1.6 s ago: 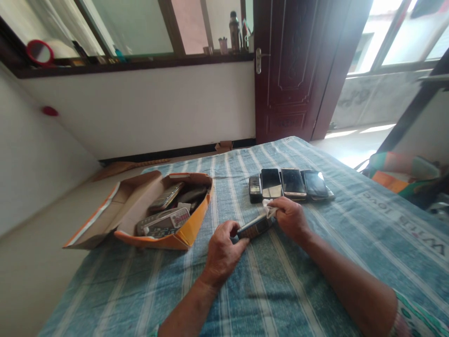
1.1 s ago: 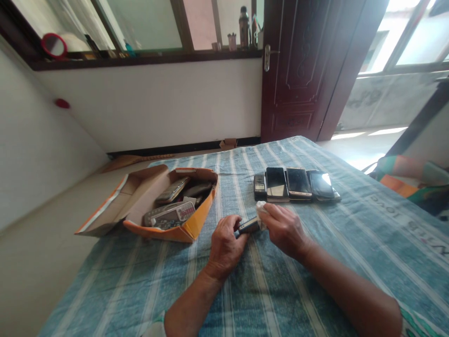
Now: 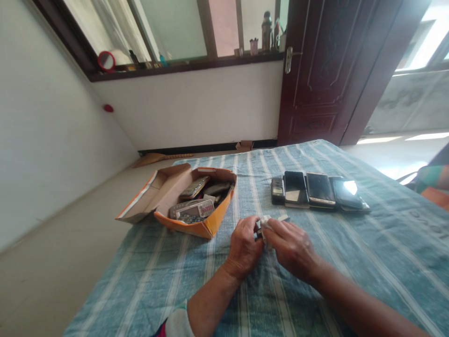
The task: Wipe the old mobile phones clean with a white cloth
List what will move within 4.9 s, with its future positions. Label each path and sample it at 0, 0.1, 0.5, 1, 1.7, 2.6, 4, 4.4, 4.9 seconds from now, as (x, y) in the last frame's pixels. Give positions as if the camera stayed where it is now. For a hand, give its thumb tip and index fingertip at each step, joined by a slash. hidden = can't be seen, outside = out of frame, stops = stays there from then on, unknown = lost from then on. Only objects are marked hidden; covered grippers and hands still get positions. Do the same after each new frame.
dark blue and silver keypad phone: (260, 231) (264, 230) (272, 227) (271, 225) (268, 226) (264, 220) (261, 218) (262, 216) (257, 223)
white cloth: (265, 226) (272, 225) (289, 215) (290, 215) (288, 214) (280, 214) (277, 221) (277, 220) (269, 219)
left hand: (262, 234)/(262, 223) (260, 235)/(262, 223) (261, 235)/(262, 224) (262, 236)/(265, 230) (264, 234)/(267, 228) (267, 224)/(265, 220) (262, 221)/(260, 218) (263, 221)/(262, 216) (262, 224)/(264, 219)
right hand: (271, 234)/(263, 236) (279, 226)/(269, 228) (294, 215)/(285, 212) (288, 217)/(280, 211) (283, 218)/(280, 208) (287, 216)/(272, 208) (275, 223)/(272, 232) (273, 222)/(268, 227) (279, 226)/(264, 213)

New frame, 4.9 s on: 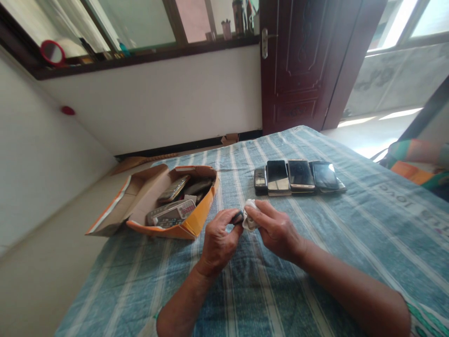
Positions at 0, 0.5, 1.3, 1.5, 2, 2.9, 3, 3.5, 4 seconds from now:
dark blue and silver keypad phone: (238, 219) (244, 217) (247, 218) (240, 223) (244, 221) (248, 220) (248, 219) stops
white cloth: (249, 213) (259, 210) (264, 206) (249, 219) (257, 212) (266, 209) (266, 208) (268, 207) (270, 205)
left hand: (242, 220)/(245, 214) (243, 222)/(243, 217) (243, 224)/(243, 221) (242, 224)/(244, 222) (244, 224)/(244, 223) (244, 227)/(244, 226) (244, 228)/(244, 227) (241, 224)/(242, 222) (240, 222)/(242, 221)
right hand: (260, 219)/(243, 209) (266, 211)/(254, 208) (272, 206)/(261, 203) (255, 219)/(247, 216) (260, 214)/(256, 216) (268, 211)/(258, 207) (265, 211)/(257, 208) (269, 209)/(263, 206) (269, 208)/(264, 206)

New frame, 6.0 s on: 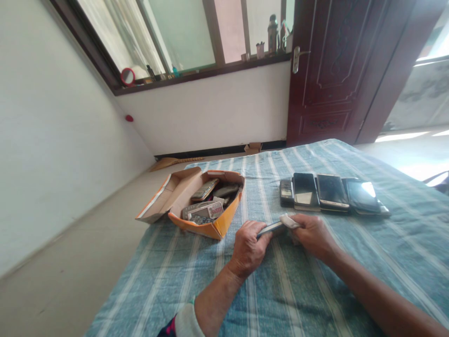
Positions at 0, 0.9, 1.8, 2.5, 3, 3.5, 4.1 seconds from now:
right hand: (287, 222)/(283, 230) (288, 223)/(285, 220) (286, 222)/(280, 221) (293, 222)/(280, 213) (285, 224)/(291, 237) (286, 222)/(279, 218) (284, 229)/(279, 233)

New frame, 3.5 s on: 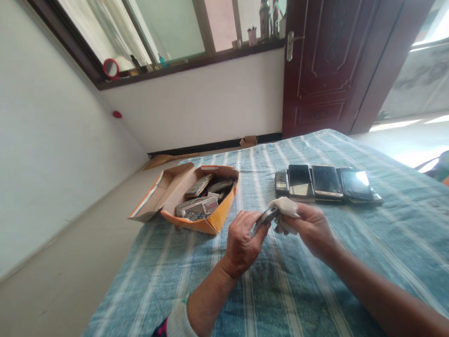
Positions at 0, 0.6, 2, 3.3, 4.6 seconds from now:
dark blue and silver keypad phone: (265, 219) (262, 218) (260, 225) (256, 228) (263, 217)
white cloth: (285, 209) (278, 215) (274, 218) (268, 224) (278, 214)
right hand: (280, 215)/(273, 211) (279, 222)/(274, 226) (280, 223)/(268, 216) (279, 226)/(265, 220) (284, 218)/(270, 209)

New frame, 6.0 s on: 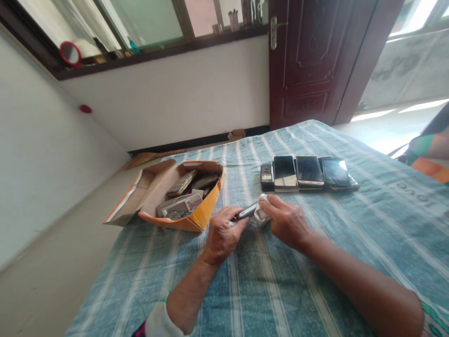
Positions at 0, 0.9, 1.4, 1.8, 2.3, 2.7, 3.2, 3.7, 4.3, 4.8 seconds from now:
dark blue and silver keypad phone: (247, 212) (244, 220) (252, 216) (259, 217) (260, 219) (256, 223) (250, 225) (259, 222) (258, 222) (255, 223)
white cloth: (262, 211) (256, 216) (269, 204) (274, 200) (275, 201) (266, 213) (254, 221) (270, 205) (267, 212) (263, 226)
left hand: (247, 217)/(248, 213) (249, 221)/(251, 219) (249, 225)/(251, 220) (260, 231)/(257, 223) (262, 236)/(260, 225) (260, 237)/(253, 210) (259, 232)/(250, 206) (258, 236)/(253, 209) (258, 235)/(253, 209) (259, 231)/(255, 215)
right hand: (270, 209)/(258, 205) (261, 217)/(252, 213) (276, 204)/(263, 200) (273, 202)/(266, 199) (279, 202)/(268, 198) (275, 213)/(260, 210) (260, 229)/(255, 231) (277, 208)/(264, 204) (272, 215)/(261, 211) (270, 235)/(256, 227)

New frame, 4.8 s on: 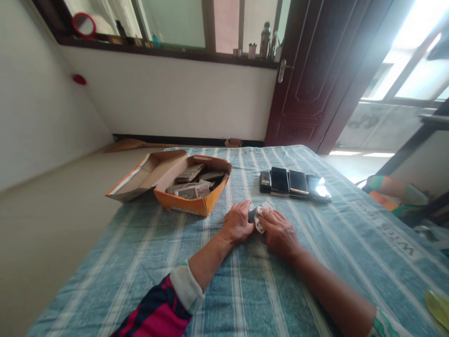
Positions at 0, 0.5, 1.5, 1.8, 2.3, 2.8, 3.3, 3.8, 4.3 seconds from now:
white cloth: (261, 217) (272, 214) (257, 217) (267, 210) (256, 217) (263, 210) (265, 209) (263, 210) (262, 213)
right hand: (265, 224)/(255, 217) (279, 219)/(269, 211) (258, 221)/(249, 214) (272, 214)/(263, 209) (260, 222)/(252, 213) (268, 215)/(259, 208) (272, 212)/(263, 207) (268, 215)/(259, 206) (267, 217)/(256, 209)

